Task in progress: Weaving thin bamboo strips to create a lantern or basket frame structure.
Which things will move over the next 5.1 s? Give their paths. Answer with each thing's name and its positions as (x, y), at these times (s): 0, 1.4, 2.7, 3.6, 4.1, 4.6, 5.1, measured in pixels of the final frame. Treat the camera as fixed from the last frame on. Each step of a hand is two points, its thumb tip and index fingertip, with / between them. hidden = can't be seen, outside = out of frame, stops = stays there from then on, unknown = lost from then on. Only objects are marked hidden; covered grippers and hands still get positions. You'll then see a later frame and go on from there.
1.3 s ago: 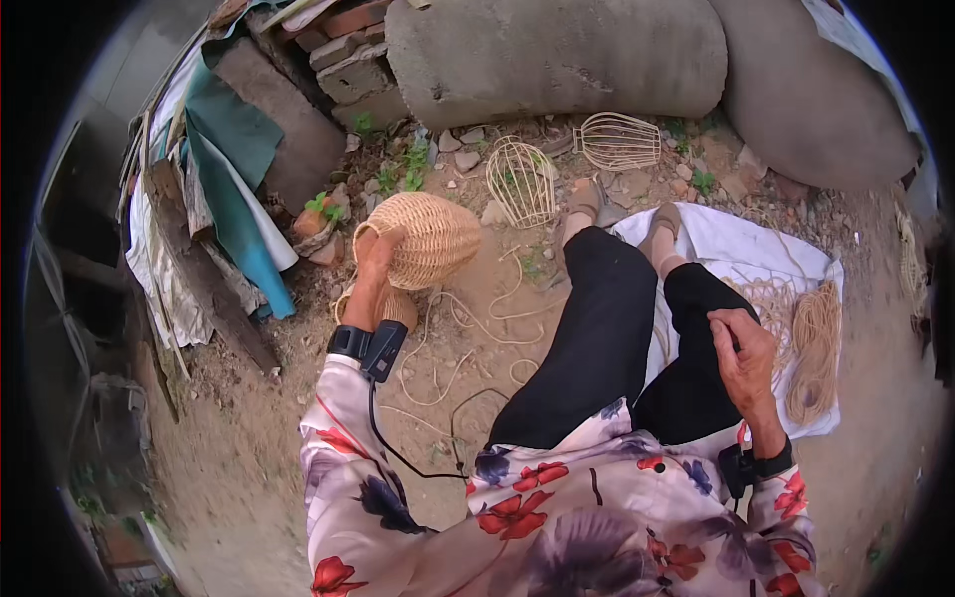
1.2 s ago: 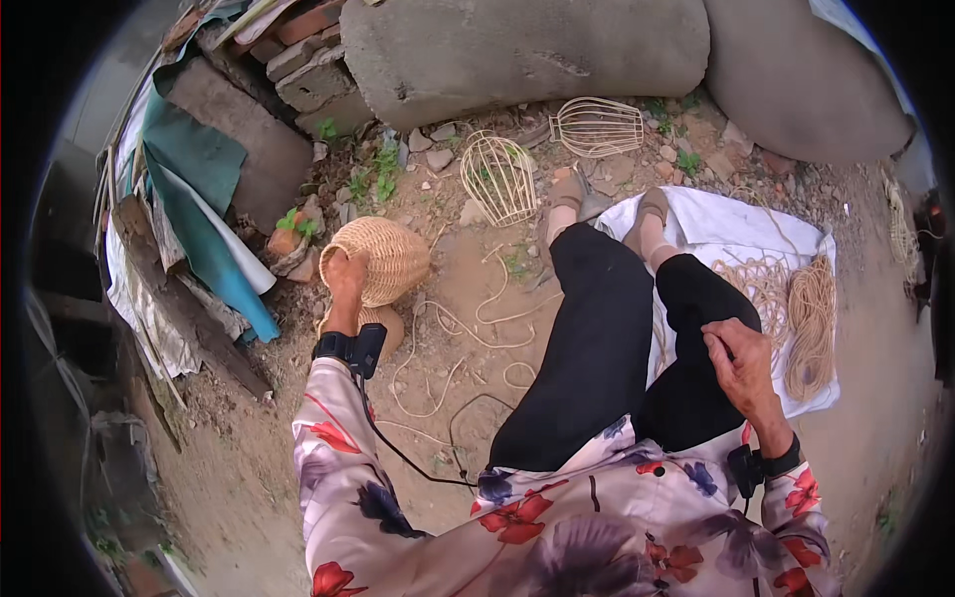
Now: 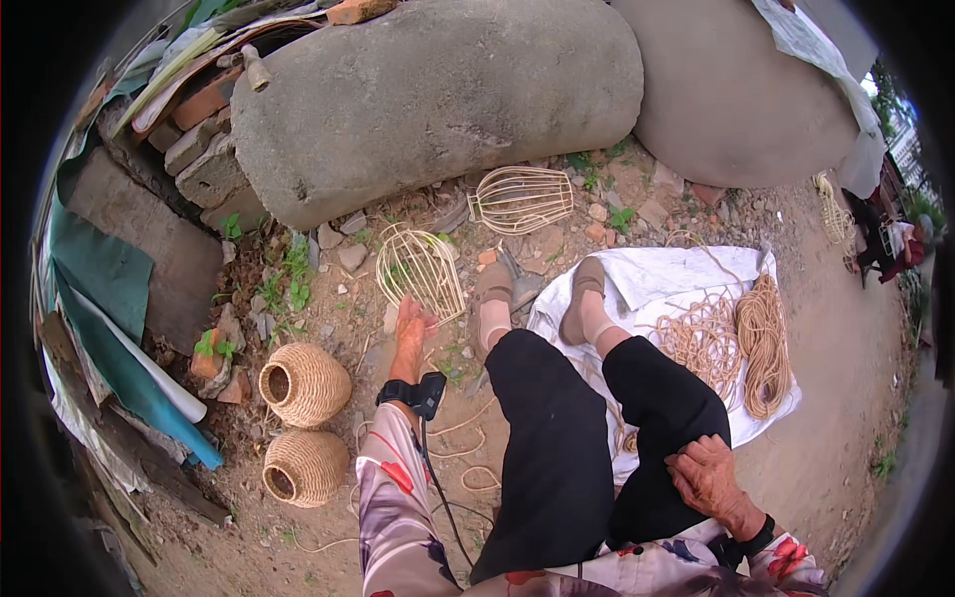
bamboo rib basket frame: (419, 275) (538, 359) (430, 459) (456, 432) (455, 431) (472, 431) (483, 431)
black metal scissors: hidden hidden (639, 448) (703, 464) (614, 479) (687, 452) (687, 457)
long loose tan weaving cord: (698, 343) (698, 343) (698, 343) (698, 343) (674, 377) (656, 381) (656, 381)
left hand: (423, 312)/(408, 295) (657, 473)/(668, 449) (682, 463)/(649, 462) (667, 450)/(632, 438) (638, 448)/(612, 441) (648, 445)/(625, 435) (646, 439)/(622, 433)
right hand: (674, 474)/(672, 464) (673, 483)/(702, 435) (652, 455)/(655, 452) (686, 474)/(684, 475) (624, 496)/(621, 494) (689, 480)/(694, 468) (615, 508)/(616, 491)

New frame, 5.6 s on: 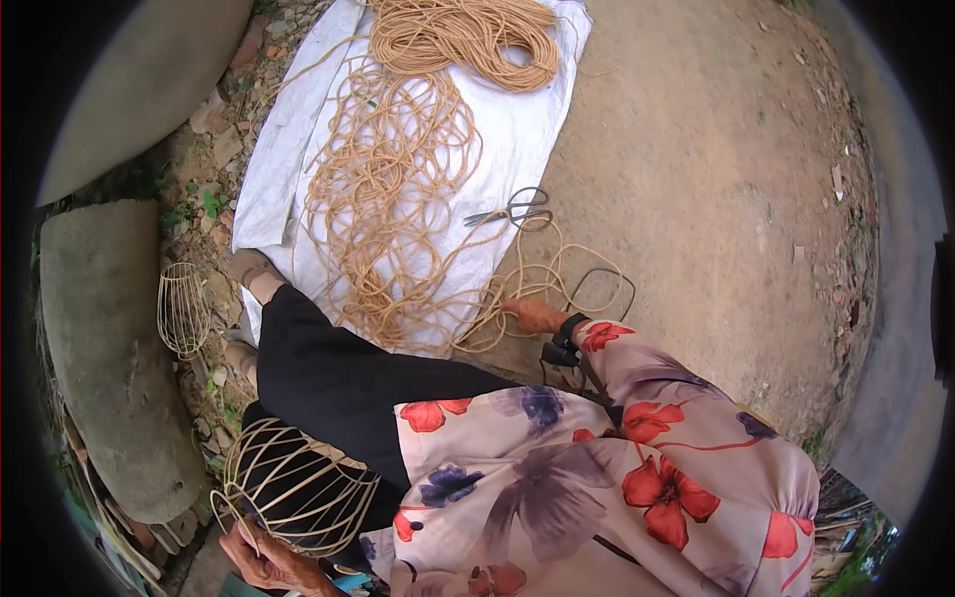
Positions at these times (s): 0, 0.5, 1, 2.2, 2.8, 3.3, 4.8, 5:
bamboo rib basket frame: (298, 490) (301, 488) (310, 518) stops
long loose tan weaving cord: (395, 216) (389, 214) (359, 193) (344, 252) (371, 168) (355, 186) (329, 279) (330, 285)
left hand: (243, 527)/(247, 525) (252, 517)/(260, 523) (280, 531)/(282, 535) (183, 594)/(179, 582) outside (188, 588)/(184, 576) (333, 567)/(333, 547) (328, 566)/(309, 551)
right hand: (517, 321)/(499, 310) (500, 334)/(508, 334) (74, 212)/(119, 222) (204, 490)/(217, 471) outside/(211, 2) unknown

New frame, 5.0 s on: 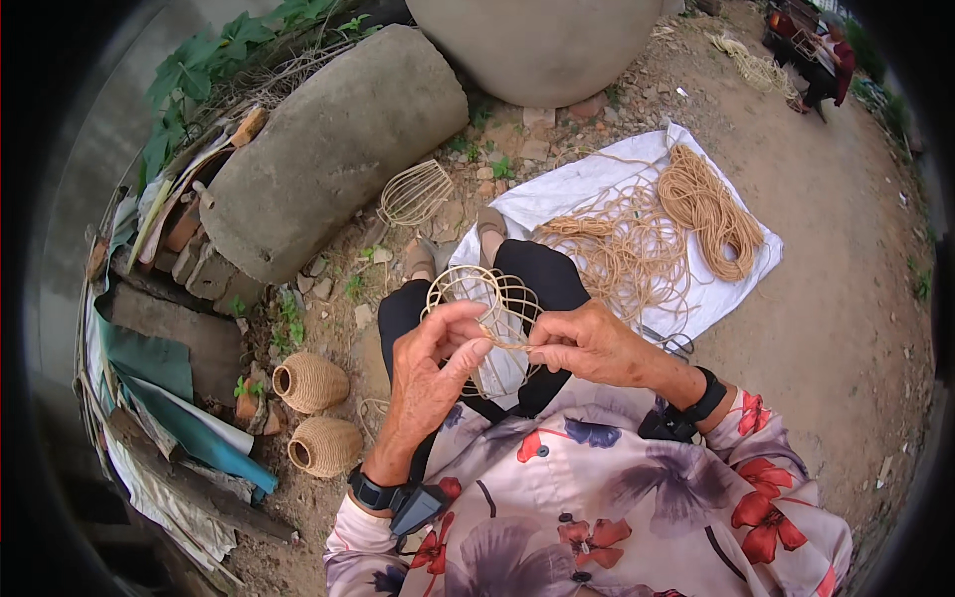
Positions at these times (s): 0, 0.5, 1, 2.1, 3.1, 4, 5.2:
long loose tan weaving cord: (615, 254) (616, 251) (618, 252) (615, 248) (635, 250) (628, 251) (638, 252)
left hand: (494, 344)/(491, 324) (474, 304)/(465, 303) (480, 292)/(479, 262) (470, 314)/(470, 270) (480, 297)/(473, 276) (470, 279)/(467, 285) (477, 307)/(467, 291)
right hand: (536, 363)/(537, 359) (533, 360)/(552, 373) (499, 329)/(512, 331) (493, 308)/(500, 303) (497, 315)/(501, 298) (497, 304)/(499, 305) (527, 346)/(534, 341)

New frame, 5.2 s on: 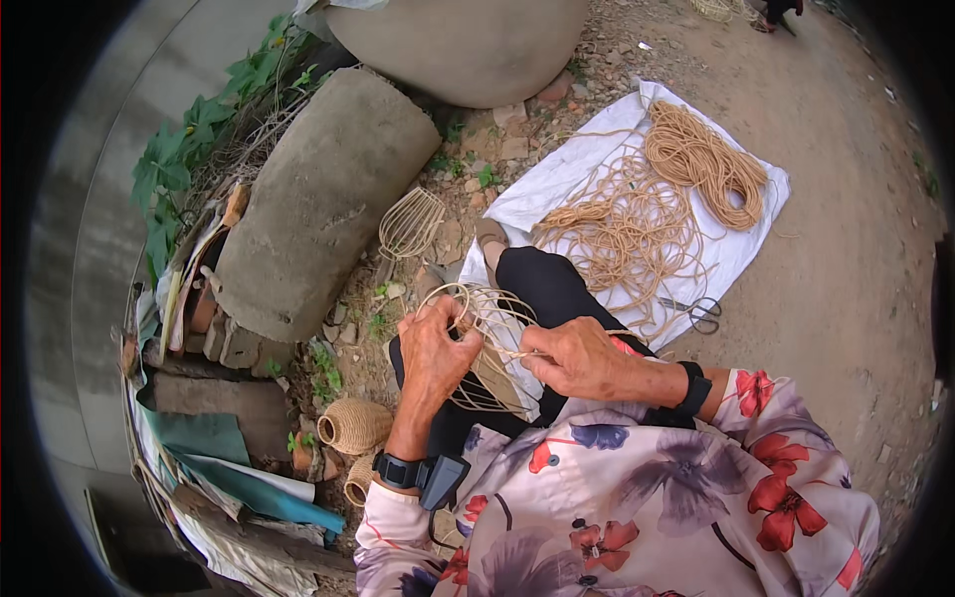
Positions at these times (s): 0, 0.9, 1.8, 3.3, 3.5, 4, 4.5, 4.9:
long loose tan weaving cord: (619, 239) (619, 233) (620, 232) (600, 238) (599, 238) stops
left hand: (473, 332)/(461, 319) (471, 335)/(452, 325) (444, 315)/(431, 296) (454, 317)/(445, 326) (454, 320)/(446, 331) (455, 331)/(449, 329) (460, 331)/(448, 330) (461, 327)/(460, 322)
right hand: (527, 361)/(534, 354) (468, 294)/(478, 289) (461, 302)/(449, 289) (485, 335)/(481, 320) (481, 337)/(478, 322) (476, 334)/(479, 322) (474, 323)/(469, 315) (455, 313)/(459, 308)

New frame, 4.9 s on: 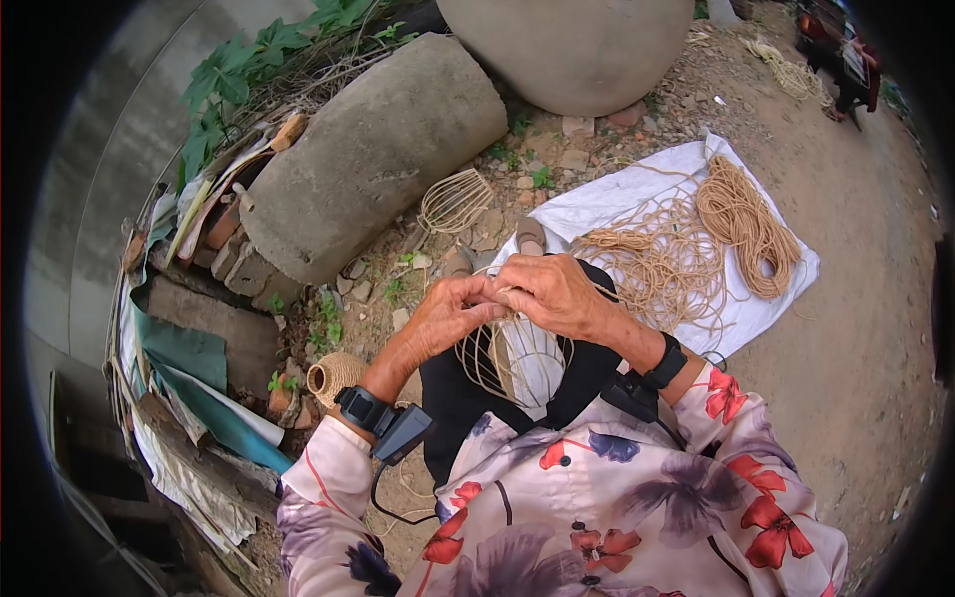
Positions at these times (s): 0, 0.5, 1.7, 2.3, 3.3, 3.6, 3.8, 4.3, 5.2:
long loose tan weaving cord: (651, 264) (658, 263) (656, 263) (664, 259) (650, 274) (663, 260) (668, 255) (651, 262) (658, 260)
left hand: (503, 311)/(501, 306) (503, 303)/(496, 311) (500, 297)/(498, 305) (507, 325)/(504, 304) (518, 319)/(508, 316) (514, 321)/(502, 320) (520, 319)/(510, 316) (534, 332)/(527, 329) (481, 318)/(480, 322)
right hand: (505, 295)/(510, 291) (499, 277)/(498, 271) (519, 334)/(532, 330) (515, 292)/(512, 273) (681, 316)/(686, 305) (592, 269)/(599, 255) (525, 287)/(538, 271) (764, 210)/(774, 199) (770, 248)/(780, 234)

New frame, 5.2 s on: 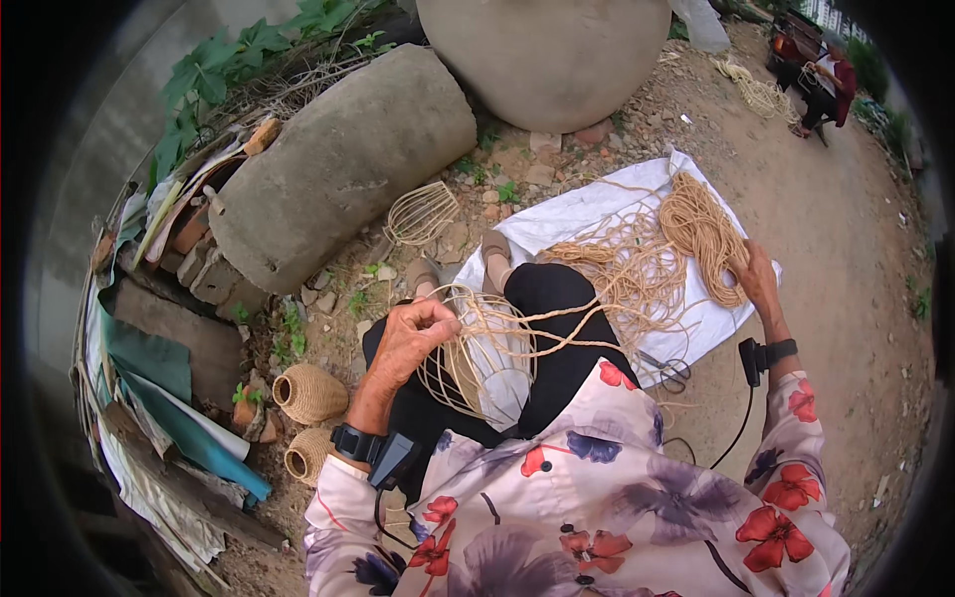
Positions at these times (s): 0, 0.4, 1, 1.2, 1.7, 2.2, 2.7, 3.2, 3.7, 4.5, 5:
long loose tan weaving cord: (619, 272) (610, 274) (603, 277) (609, 272) (598, 275) (605, 275) (604, 276) (607, 276) (615, 274) (633, 278) (613, 279)
left hand: (450, 328)/(449, 332) (462, 316)/(459, 322) (468, 317)/(461, 319) (483, 319)/(472, 318) (482, 318)/(464, 314) (466, 317)/(468, 298) (494, 301)/(509, 279) (479, 328)/(489, 301) (489, 338)/(484, 311) (437, 308)/(449, 286) (463, 306)/(466, 277)
right hand: (729, 257)/(739, 244) (501, 297)/(517, 303) (739, 319)/(744, 320) (583, 327)/(581, 304) (542, 323)/(542, 321) (504, 312)/(503, 301) (494, 346)/(495, 334) (495, 330)/(505, 325) (531, 338)/(528, 360) (684, 283)/(686, 272) (607, 343)/(610, 353)

